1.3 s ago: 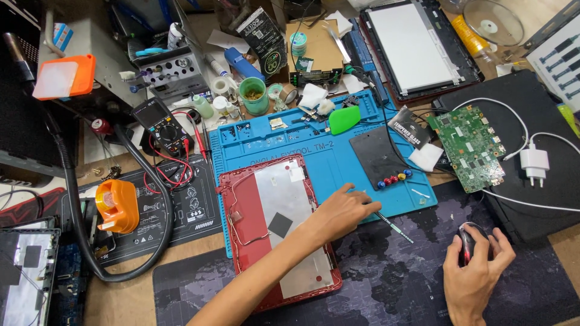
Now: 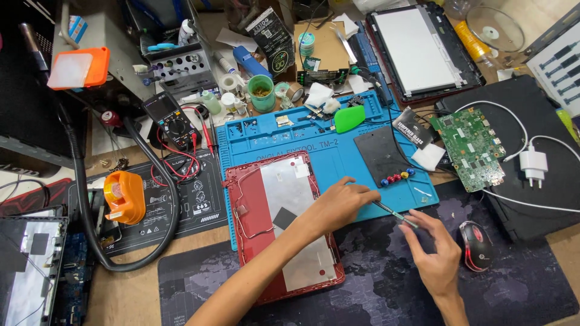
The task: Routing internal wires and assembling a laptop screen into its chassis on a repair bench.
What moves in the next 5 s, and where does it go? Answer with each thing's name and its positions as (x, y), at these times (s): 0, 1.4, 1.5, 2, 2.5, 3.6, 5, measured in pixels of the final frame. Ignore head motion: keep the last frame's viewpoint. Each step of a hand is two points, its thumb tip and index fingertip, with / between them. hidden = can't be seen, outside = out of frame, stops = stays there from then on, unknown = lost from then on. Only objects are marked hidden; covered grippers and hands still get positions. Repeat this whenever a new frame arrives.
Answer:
metal tweezers: (395, 214) (306, 136) (305, 136) (305, 134) (303, 137) (309, 134) (322, 135)
left hand: (360, 198)/(376, 202) (267, 168)/(267, 163) (267, 167)/(267, 165) (269, 165)/(266, 164) (272, 165)/(267, 161) (277, 159)/(279, 157) (289, 156)/(288, 154)
right hand: (403, 228)/(411, 211) (301, 138)/(302, 133) (299, 140)/(300, 135) (297, 140)/(298, 135) (296, 141)/(296, 136) (301, 137)/(303, 133) (319, 136)/(321, 132)

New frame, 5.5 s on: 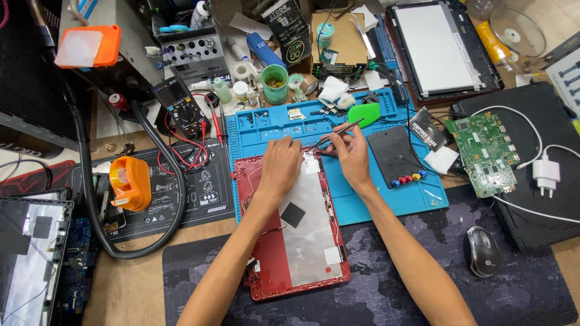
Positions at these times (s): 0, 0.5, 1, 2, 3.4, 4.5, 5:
metal tweezers: (338, 133) (344, 132) (345, 133) (349, 132) (345, 132) (348, 147) (344, 150)
right hand: (332, 134)/(334, 130) (339, 130)/(341, 127) (339, 133)/(341, 130) (344, 130)/(345, 129) (340, 132)/(343, 130) (343, 149)/(344, 145) (340, 150)/(342, 147)

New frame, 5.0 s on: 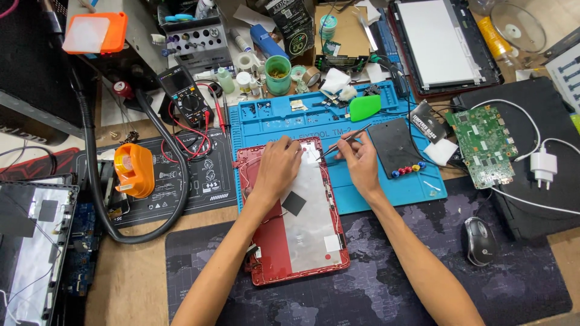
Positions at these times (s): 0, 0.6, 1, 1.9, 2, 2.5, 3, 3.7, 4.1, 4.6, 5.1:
red laptop screen back cover: (292, 212) (292, 211) (291, 211) (290, 219) (290, 216) (281, 185) (265, 165) (282, 181) (280, 194) (277, 213) (278, 212)
metal tweezers: (344, 141) (350, 140) (351, 140) (353, 138) (357, 138) (360, 127) (344, 143) (331, 122) (284, 115) (259, 134) (308, 124)
left hand: (302, 152)/(300, 151) (303, 152)/(300, 150) (299, 153)/(295, 136) (294, 158)/(278, 153) (283, 152)/(270, 150) (231, 143)/(224, 150) (204, 155)/(202, 161) (218, 192)/(221, 186) (245, 221)/(245, 237) (256, 246)/(236, 271) (280, 189)/(277, 189)
right hand: (340, 141)/(343, 138) (346, 137)/(347, 135) (347, 137)/(349, 134) (352, 134)/(351, 132) (356, 133)/(351, 131) (353, 135)/(346, 132) (335, 146)/(328, 152) (322, 131)/(320, 127) (285, 127)/(287, 121) (258, 142)/(260, 138) (303, 128)/(298, 116)

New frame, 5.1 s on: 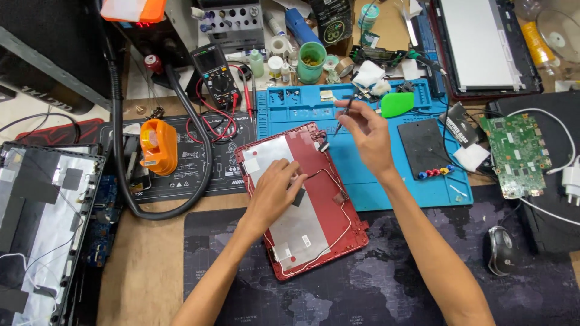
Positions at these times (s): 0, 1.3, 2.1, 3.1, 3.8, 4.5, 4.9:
metal tweezers: (344, 113) (367, 158) (376, 150) (363, 141) (374, 137) (342, 108) (343, 109)
left hand: (306, 178)/(302, 178) (327, 181)/(328, 180) (321, 181)/(334, 172) (314, 153)/(331, 142) (306, 133)/(313, 128) stops
right hand: (338, 117)/(335, 104) (363, 158)/(364, 153) (374, 148)/(376, 147) (362, 138)/(365, 135) (373, 134)/(376, 133) (336, 108)/(339, 104) (336, 110)/(339, 106)

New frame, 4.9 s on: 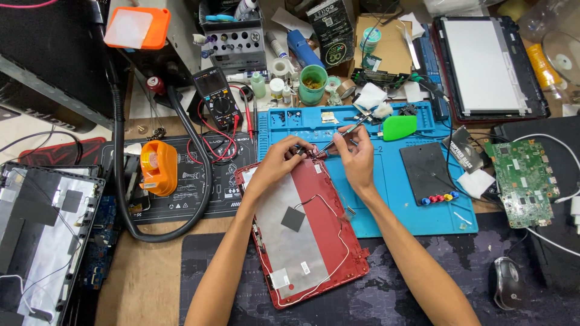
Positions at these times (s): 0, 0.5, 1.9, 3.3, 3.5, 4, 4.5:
metal tweezers: (344, 134) (341, 136) (335, 139) (334, 127) stops
left hand: (305, 157)/(314, 148) (306, 156)/(315, 147) (295, 154)/(309, 136) (298, 155)/(296, 150) stops
right hand: (337, 135)/(340, 131) (332, 138)/(334, 134) (331, 138)/(334, 135) (331, 130)/(335, 116) (330, 130)/(334, 116) (328, 130)/(331, 119) (328, 130)/(334, 122)

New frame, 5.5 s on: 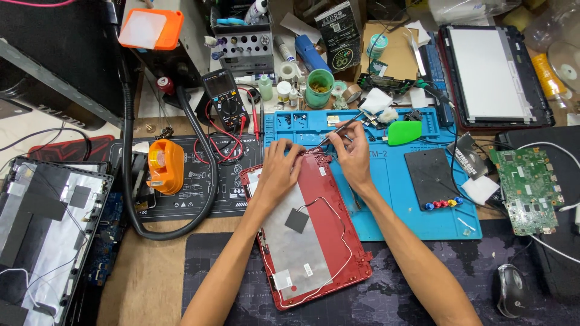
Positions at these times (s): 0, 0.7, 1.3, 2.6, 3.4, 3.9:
metal tweezers: (338, 131) (338, 129) (337, 131) (328, 135) (352, 146) (348, 150)
left hand: (301, 157)/(304, 151) (301, 157)/(307, 151) (300, 158)/(306, 151) (283, 165)/(286, 154) (303, 161)/(310, 160) (305, 162)/(311, 161)
right hand: (333, 133)/(338, 125) (331, 134)/(336, 127) (331, 134)/(336, 127) (322, 139)/(325, 131) (344, 152)/(349, 142) (340, 156)/(343, 148)

